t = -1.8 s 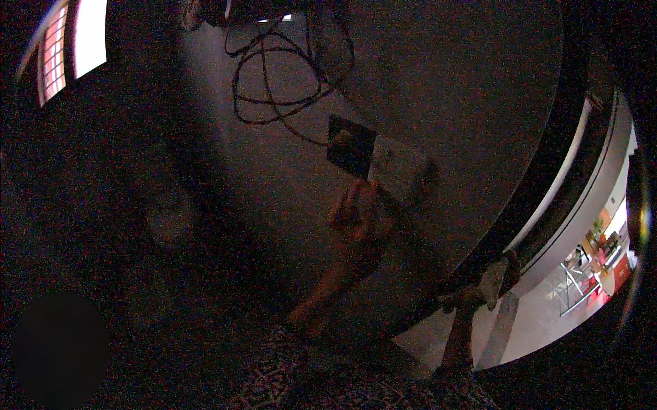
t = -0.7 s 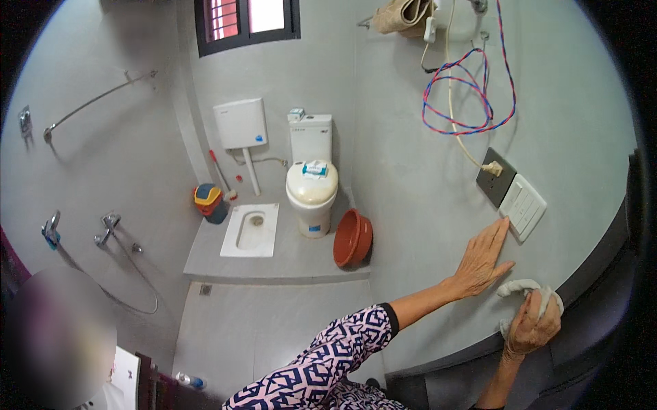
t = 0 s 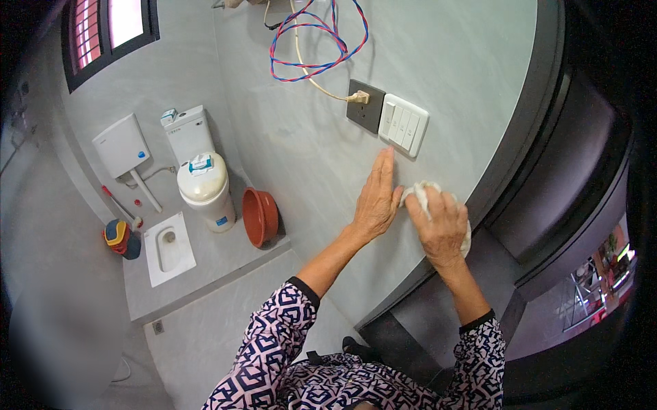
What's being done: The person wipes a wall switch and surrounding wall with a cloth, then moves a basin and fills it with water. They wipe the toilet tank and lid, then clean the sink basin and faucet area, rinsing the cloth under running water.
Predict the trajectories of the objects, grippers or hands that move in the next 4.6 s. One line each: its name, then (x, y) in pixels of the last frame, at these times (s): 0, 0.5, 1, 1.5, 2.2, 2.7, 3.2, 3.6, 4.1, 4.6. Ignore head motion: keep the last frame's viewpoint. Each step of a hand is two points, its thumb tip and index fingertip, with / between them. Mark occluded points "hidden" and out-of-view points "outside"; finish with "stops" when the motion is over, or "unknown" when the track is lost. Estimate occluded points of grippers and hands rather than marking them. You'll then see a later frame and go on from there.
off-white cleaning cloth: (433, 207) (423, 208) (419, 251) (423, 222) (420, 228) (418, 230) (418, 226) (415, 226) (414, 224) (413, 231)
left hand: (398, 189)/(388, 148) (387, 179)/(382, 139) (377, 188)/(388, 152) (398, 191)/(407, 150) (393, 195)/(404, 155) (396, 198)/(400, 152) (394, 194)/(400, 151) (397, 201)/(403, 154) (392, 198)/(399, 153) (376, 174)/(377, 135)
right hand: (415, 215)/(409, 200) (403, 219)/(396, 201) (382, 256)/(379, 251) (409, 236)/(403, 228) (405, 237)/(399, 227) (402, 240)/(395, 230) (400, 236)/(394, 226) (398, 237)/(392, 225) (397, 236)/(391, 226) (396, 241)/(392, 233)

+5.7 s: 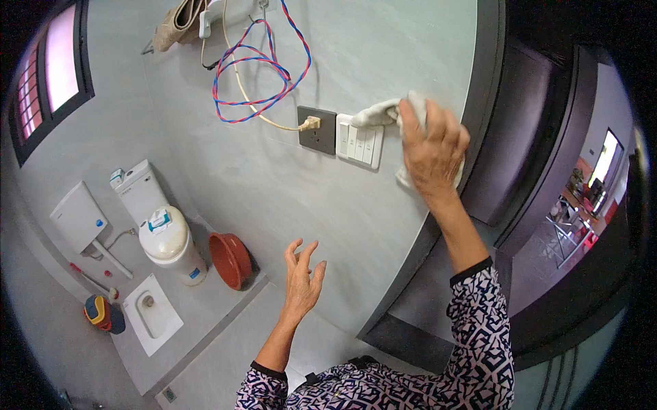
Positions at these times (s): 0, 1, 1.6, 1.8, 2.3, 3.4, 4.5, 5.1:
off-white cleaning cloth: (406, 118) (310, 167) (370, 254) (350, 211) (322, 144) (358, 158) (374, 201) (320, 160)
left hand: (322, 266)/(314, 245) (339, 308)/(336, 297) (351, 314)/(348, 304) (346, 319)/(343, 310) (331, 309)/(327, 302) (358, 306)/(355, 297) (359, 308)/(360, 300) (344, 319)/(345, 313)
right hand: (410, 133)/(403, 114) (316, 191)/(312, 182) (386, 267)/(379, 258) (363, 231)/(362, 227) (333, 164)/(333, 162) (366, 178)/(363, 176) (389, 216)/(389, 217) (329, 178)/(326, 177)

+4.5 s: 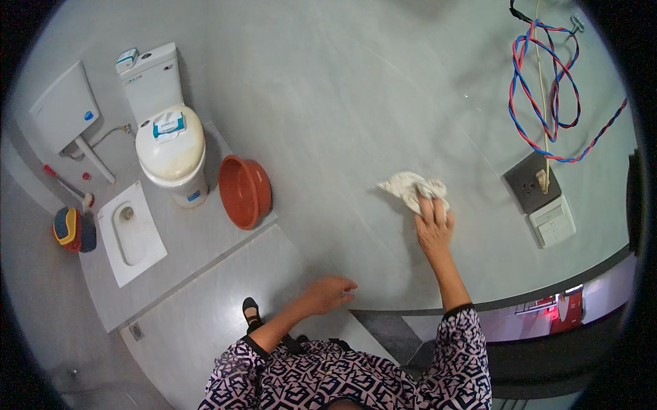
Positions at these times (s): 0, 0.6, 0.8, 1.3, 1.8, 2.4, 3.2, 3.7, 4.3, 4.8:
off-white cleaning cloth: (415, 190) (376, 113) (321, 117) (325, 157) (362, 180) (349, 65) (382, 73) (311, 7) (340, 37) (385, 131)
left hand: (349, 297)/(352, 286) (326, 297)/(328, 289) (307, 289)/(308, 282) (305, 266)/(305, 259) (313, 246)/(315, 244) (288, 237)/(290, 234) (277, 212)/(279, 211) (268, 209)/(269, 206) (287, 225)/(290, 221) (316, 230)/(316, 226)
right hand: (421, 214)/(422, 215) (377, 140)/(375, 136) (333, 136)/(333, 134) (337, 170)/(337, 167) (370, 195)/(370, 194) (339, 81)/(339, 76) (371, 76)/(375, 69) (309, 21)/(310, 15) (343, 55)/(342, 52) (382, 143)/(384, 145)

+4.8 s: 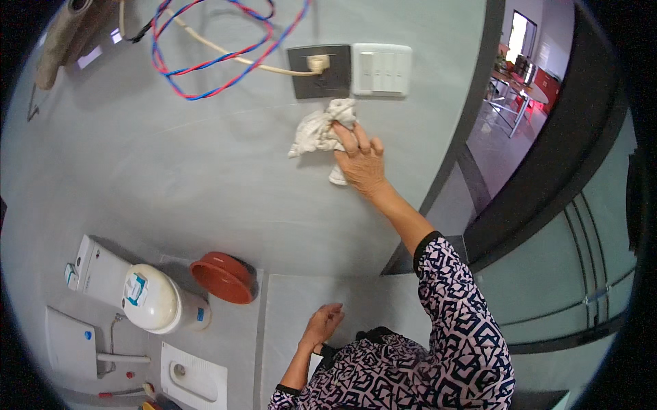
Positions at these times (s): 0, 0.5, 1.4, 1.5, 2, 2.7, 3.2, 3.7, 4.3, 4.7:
off-white cleaning cloth: (324, 131) (363, 157) (298, 228) (285, 245) (239, 229) (213, 155) (171, 163) (196, 156) (186, 149) (167, 160)
left hand: (339, 311)/(337, 301) (330, 272)/(327, 267) (314, 227)/(322, 226) (301, 235)/(310, 225) (235, 216)/(237, 205) (221, 153)/(219, 144) (180, 157)/(174, 151) (219, 143)/(213, 136) (185, 130)/(178, 129) (157, 139)/(153, 139)
right hand: (334, 151)/(338, 154) (361, 163)/(361, 158) (301, 210)/(287, 203) (298, 242)/(279, 235) (291, 177)/(280, 167) (280, 158)/(271, 147) (308, 166)/(307, 152) (257, 136)/(251, 126) (299, 156)/(298, 150) (339, 150)/(346, 146)

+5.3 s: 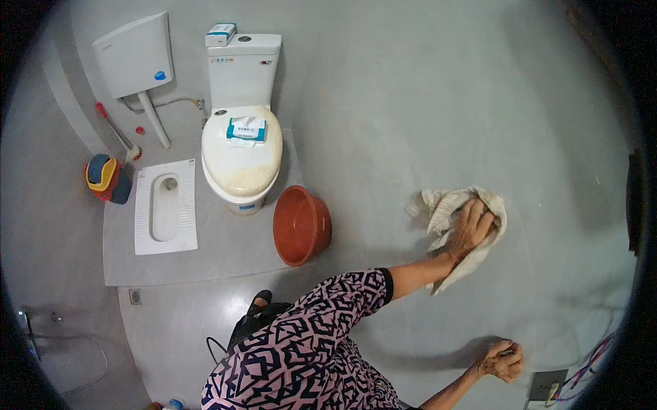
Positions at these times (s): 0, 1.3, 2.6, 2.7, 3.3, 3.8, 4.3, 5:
off-white cleaning cloth: (460, 221) (399, 133) (463, 118) (443, 99) (426, 86) (492, 177) (439, 74) (443, 133)
left hand: (488, 224)/(488, 214) (423, 119)/(406, 99) (506, 122)/(499, 97) (476, 87)/(465, 67) (458, 75)/(441, 61) (521, 205)/(534, 182) (464, 53)/(447, 31) (472, 129)/(451, 123)
right hand: (512, 342)/(516, 344) (519, 349)/(519, 356) (504, 320)/(518, 315) (497, 324)/(510, 323) (518, 286)/(526, 285) (520, 250)/(530, 245) (517, 275)/(522, 277) (530, 201)/(536, 200)

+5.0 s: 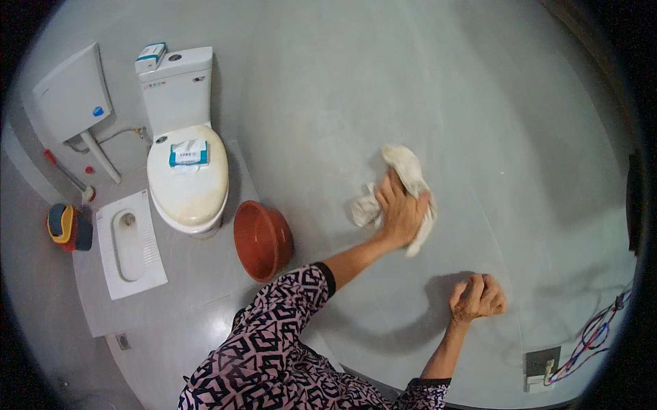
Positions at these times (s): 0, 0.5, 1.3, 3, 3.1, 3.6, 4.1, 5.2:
off-white cleaning cloth: (398, 197) (401, 246) (345, 157) (414, 173) (443, 199) (413, 128) (348, 133) (385, 179)
left hand: (429, 197)/(407, 182) (426, 235)/(405, 220) (350, 135)/(333, 134) (454, 185)/(444, 153) (478, 228)/(489, 206) (457, 140)/(456, 107) (362, 101)/(348, 96) (415, 173)/(401, 145)
right hand: (472, 279)/(477, 276) (483, 241)/(487, 238) (481, 342)/(486, 340) (468, 292)/(473, 292) (466, 288)/(470, 289) (451, 320)/(454, 322) (441, 324)/(444, 327) (458, 297)/(460, 295)

